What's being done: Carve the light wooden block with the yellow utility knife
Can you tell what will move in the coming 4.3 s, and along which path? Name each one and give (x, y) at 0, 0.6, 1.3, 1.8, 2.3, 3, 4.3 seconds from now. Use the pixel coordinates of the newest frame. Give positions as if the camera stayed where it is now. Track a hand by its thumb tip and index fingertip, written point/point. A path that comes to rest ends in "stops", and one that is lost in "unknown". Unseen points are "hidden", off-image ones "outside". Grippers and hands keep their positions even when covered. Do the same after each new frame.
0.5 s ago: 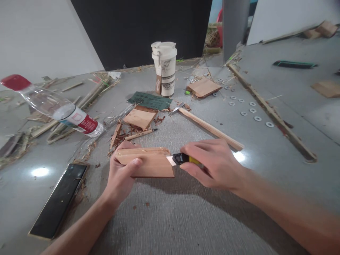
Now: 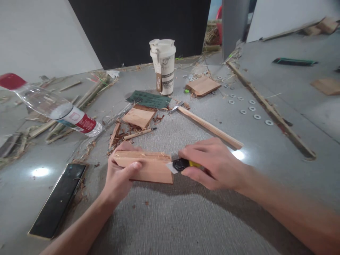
light wooden block: (146, 167) (153, 172) (150, 166) (155, 162) (158, 181) (149, 166) (142, 162)
yellow and black utility knife: (188, 164) (233, 103) (192, 166) (194, 162) (193, 165) (190, 159) (188, 156)
left hand: (141, 161)/(135, 159) (147, 175)/(142, 167) (146, 162)/(141, 159) (149, 164)/(158, 156) (144, 201)/(178, 170) (139, 178)/(162, 158) (133, 161)/(152, 156)
right hand: (181, 172)/(187, 167) (220, 108)/(224, 119) (176, 176)/(180, 167) (185, 165)/(185, 163) (185, 167)/(183, 166) (179, 164)/(177, 156) (180, 164)/(184, 161)

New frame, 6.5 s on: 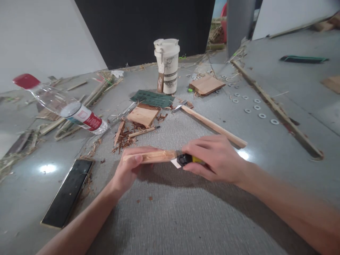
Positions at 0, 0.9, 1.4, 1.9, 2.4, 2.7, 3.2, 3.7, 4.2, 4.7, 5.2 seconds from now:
light wooden block: (150, 157) (152, 159) (151, 155) (151, 156) (152, 158) (163, 177) (154, 159) (154, 160) (158, 157) stops
yellow and black utility knife: (191, 159) (191, 156) (207, 129) (191, 155) (191, 157) (236, 105) (195, 157) (195, 155) (226, 106) (187, 160) (188, 164)
left hand: (142, 155)/(159, 154) (138, 150)/(155, 156) (138, 148)/(153, 151) (141, 150)/(155, 153) (145, 154)/(160, 155) (152, 171)/(173, 175) (141, 151)/(158, 155) (147, 155)/(163, 158) (137, 158)/(162, 151) (165, 188)/(159, 133) (166, 184)/(157, 133)
right hand: (183, 168)/(187, 159) (181, 168)/(191, 155) (199, 131)/(205, 134) (183, 162)/(191, 156) (182, 162)/(194, 153) (222, 110)/(225, 119) (187, 162)/(195, 156) (187, 161)/(197, 153) (214, 113)/(221, 126) (177, 170)/(186, 162) (177, 174)/(188, 166)

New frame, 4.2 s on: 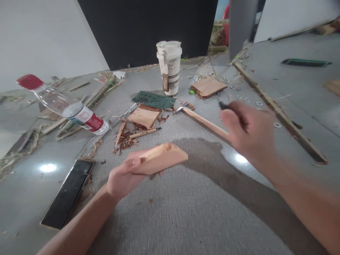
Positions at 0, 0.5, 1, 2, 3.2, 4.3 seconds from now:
light wooden block: (159, 159) (160, 161) (160, 161) (159, 161) (161, 166) (155, 157)
yellow and black utility knife: (228, 109) (188, 163) (189, 167) (218, 118) (189, 177) (186, 172)
left hand: (139, 161)/(164, 153) (166, 191)/(160, 134) (167, 187)/(158, 135) (170, 197)/(162, 140) (169, 196)/(165, 140) (164, 177)/(156, 134)
right hand: (216, 115)/(223, 128) (179, 173)/(187, 165) (178, 177)/(189, 169) (213, 120)/(215, 129) (180, 189)/(189, 174) (175, 183)/(188, 172)

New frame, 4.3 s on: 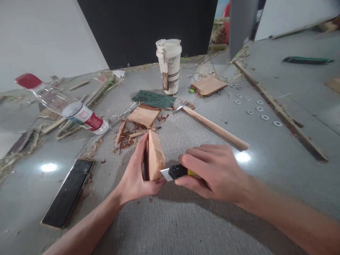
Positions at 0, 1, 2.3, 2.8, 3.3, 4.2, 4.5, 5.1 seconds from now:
light wooden block: (155, 157) (167, 175) (180, 200) (157, 158) (161, 161) (151, 155) (155, 156) (151, 162)
yellow and black utility knife: (186, 171) (256, 90) (231, 104) (189, 166) (188, 169) (195, 157) (186, 168) (193, 170)
left hand: (164, 176)/(156, 133) (177, 209)/(164, 143) (179, 237)/(184, 157) (166, 180)/(159, 137) (167, 182)/(161, 139) (166, 170)/(146, 131) (165, 174)/(149, 133) (166, 175)/(139, 131)
right hand: (175, 182)/(188, 171) (245, 93)/(248, 112) (218, 109)/(231, 125) (178, 172)/(191, 170) (177, 179)/(190, 173) (185, 162)/(195, 158) (177, 176)/(190, 170) (180, 183)/(193, 164)

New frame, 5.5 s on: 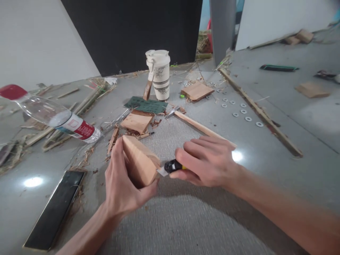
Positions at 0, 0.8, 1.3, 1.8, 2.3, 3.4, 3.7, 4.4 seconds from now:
light wooden block: (140, 162) (146, 165) (149, 167) (151, 173) (150, 166) (141, 159) (143, 160) (147, 168)
yellow and black utility knife: (181, 165) (183, 169) (177, 177) (184, 180) (180, 170) (177, 169) (175, 173) (196, 125)
left hand: (156, 171)/(129, 135) (159, 184)/(138, 139) (161, 186)/(145, 142) (167, 200)/(140, 141) (166, 198)/(151, 142) (161, 172)/(133, 140) (161, 173)/(135, 144) (168, 185)/(140, 150)
right hand: (169, 180)/(181, 161) (172, 180)/(184, 172) (165, 192)/(179, 177) (172, 202)/(182, 170) (172, 163)/(183, 153) (170, 177)/(182, 173) (168, 181)/(178, 174) (190, 128)/(194, 135)

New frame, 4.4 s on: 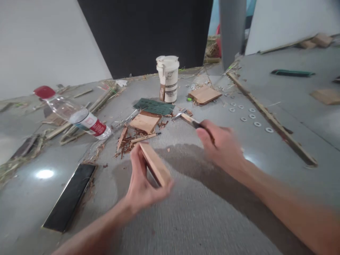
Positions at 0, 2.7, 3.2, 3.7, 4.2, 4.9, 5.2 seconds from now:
light wooden block: (155, 166) (160, 174) (157, 173) (160, 172) (159, 167) (158, 161) (158, 162)
yellow and black utility knife: (202, 127) (188, 169) (192, 162) (186, 169) (187, 162) (183, 166) (182, 165)
left hand: (174, 183)/(149, 149) (175, 204)/(172, 150) (163, 184)/(166, 149) (169, 186)/(167, 148) unknown
right hand: (196, 130)/(200, 136) (184, 164)/(189, 156) (184, 166)/(186, 164) (178, 174)/(186, 171) (184, 155)/(190, 152) (176, 171)/(184, 167) (173, 171)/(184, 164)

